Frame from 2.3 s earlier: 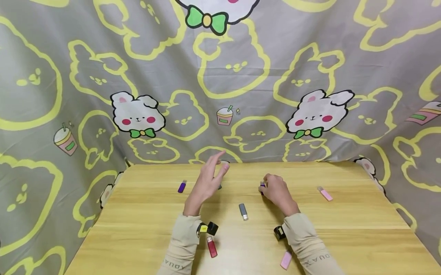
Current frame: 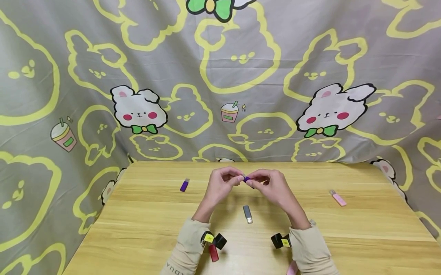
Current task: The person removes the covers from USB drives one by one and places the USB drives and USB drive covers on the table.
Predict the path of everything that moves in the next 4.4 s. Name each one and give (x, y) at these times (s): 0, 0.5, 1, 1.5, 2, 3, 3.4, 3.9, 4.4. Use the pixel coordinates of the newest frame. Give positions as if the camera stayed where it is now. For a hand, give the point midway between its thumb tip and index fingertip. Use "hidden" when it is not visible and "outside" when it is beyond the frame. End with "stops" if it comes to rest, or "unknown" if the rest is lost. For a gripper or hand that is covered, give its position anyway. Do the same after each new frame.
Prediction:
purple USB drive: (247, 180) (256, 176) (255, 180) (250, 180) stops
clear USB cover: (243, 178) (228, 171) (229, 173) (228, 176) (231, 178) (244, 180) stops
left hand: (243, 178) (230, 171) (231, 174) (230, 177) (233, 178) (245, 181) (241, 177) (219, 175) (216, 174)
right hand: (247, 182) (256, 178) (256, 177) (252, 178) (259, 172) (288, 182) (313, 178) (340, 187) (338, 194)

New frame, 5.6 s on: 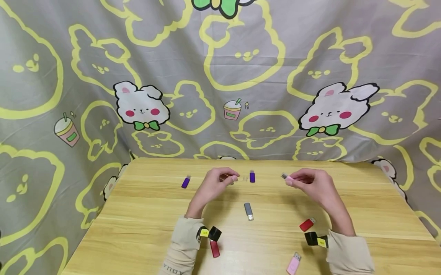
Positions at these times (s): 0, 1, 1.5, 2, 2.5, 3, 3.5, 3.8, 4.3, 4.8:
pink USB drive: (289, 180) (263, 187) (261, 187) (264, 188) (276, 179) (268, 176) stops
clear USB cover: (284, 176) (257, 184) (256, 184) (251, 181) (238, 176) (238, 178) (242, 181) (251, 181) (262, 178) (262, 179)
left hand: (239, 178) (259, 185) (257, 185) (250, 180) (240, 177) (240, 179) (245, 182) (254, 181) (261, 178) (264, 177)
right hand: (289, 181) (262, 189) (260, 189) (265, 189) (276, 180) (271, 176) (271, 178) (277, 174) (305, 183) (306, 189)

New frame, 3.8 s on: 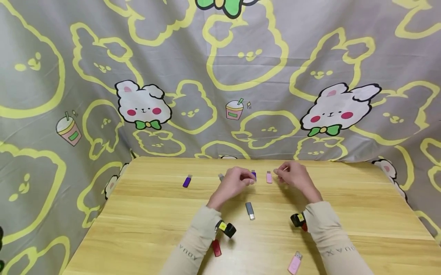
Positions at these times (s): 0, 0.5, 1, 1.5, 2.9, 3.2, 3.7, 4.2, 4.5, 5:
clear USB cover: (253, 180) (263, 178) stops
red USB drive: (305, 228) (305, 228) (305, 228) (305, 228) (273, 180) (262, 168) (247, 175) (243, 177) (243, 178) (242, 181)
clear USB cover: (314, 220) (314, 220) (314, 220) hidden (270, 190) (254, 177) (240, 175) (237, 176) stops
left hand: (256, 181) (262, 178) (265, 176) (250, 176) (233, 180) (235, 176) (240, 176) (239, 177) stops
right hand: (278, 174) (306, 183) (308, 189) (303, 213) (271, 180) (260, 169) (249, 175) (244, 178) (243, 179) (243, 184)

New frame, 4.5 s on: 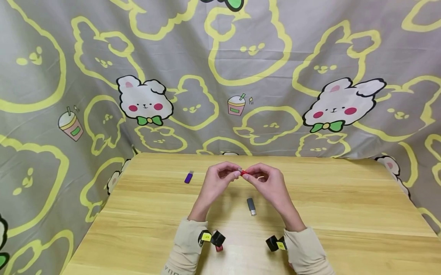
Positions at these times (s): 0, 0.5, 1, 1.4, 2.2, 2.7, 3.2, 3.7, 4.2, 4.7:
red USB drive: (245, 173) (244, 177) (255, 175) (252, 177) (240, 172) stops
clear USB cover: (240, 172) (239, 175) (217, 163) (219, 165) (220, 166) (223, 168) (230, 169) (232, 172) stops
left hand: (241, 172) (241, 175) (222, 164) (221, 165) (221, 166) (226, 168) (233, 169) (234, 171) (232, 168) (223, 166)
right hand: (245, 175) (244, 180) (255, 178) (252, 174) (240, 169) (241, 167) (260, 164) (272, 174) (264, 182) (252, 201)

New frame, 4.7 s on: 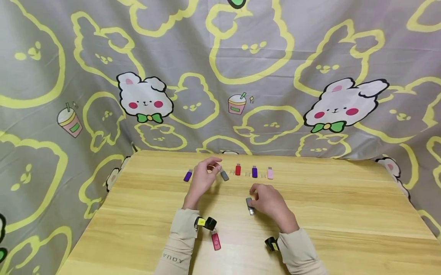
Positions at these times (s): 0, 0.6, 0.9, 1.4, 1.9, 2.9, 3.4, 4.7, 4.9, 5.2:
gray USB drive: (249, 204) (248, 199) (249, 182) (249, 177) (246, 180) (253, 185) (277, 169) (290, 175) stops
clear USB cover: (252, 212) (249, 199) (248, 192) (243, 177) (242, 178) (229, 173) (225, 172) (261, 171) (272, 170) (283, 173)
left hand: (222, 165) (227, 167) (236, 171) (245, 178) (245, 178) (232, 174) (227, 171) (265, 172) (274, 172) (283, 175)
right hand: (251, 200) (248, 201) (248, 184) (253, 176) (248, 183) (255, 188) (278, 171) (294, 175) (297, 174) (306, 172)

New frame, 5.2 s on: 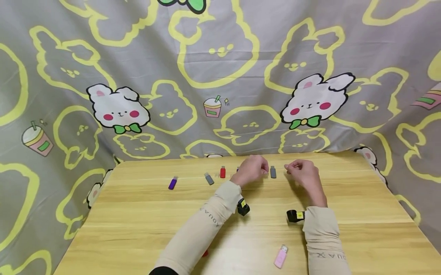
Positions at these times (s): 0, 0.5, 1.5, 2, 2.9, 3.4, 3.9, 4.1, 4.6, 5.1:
pink USB drive: (281, 256) (281, 256) (281, 256) (281, 256) (274, 235) (247, 186) (244, 174) (246, 175) (242, 176) (236, 179)
left hand: (267, 173) (268, 173) (205, 164) (196, 166) (192, 165) (197, 166) (202, 169) (203, 170) (205, 170) (212, 172)
right hand: (287, 168) (288, 167) (289, 198) (278, 246) (267, 227) (248, 178) (245, 164) (246, 167) (243, 170) (232, 171)

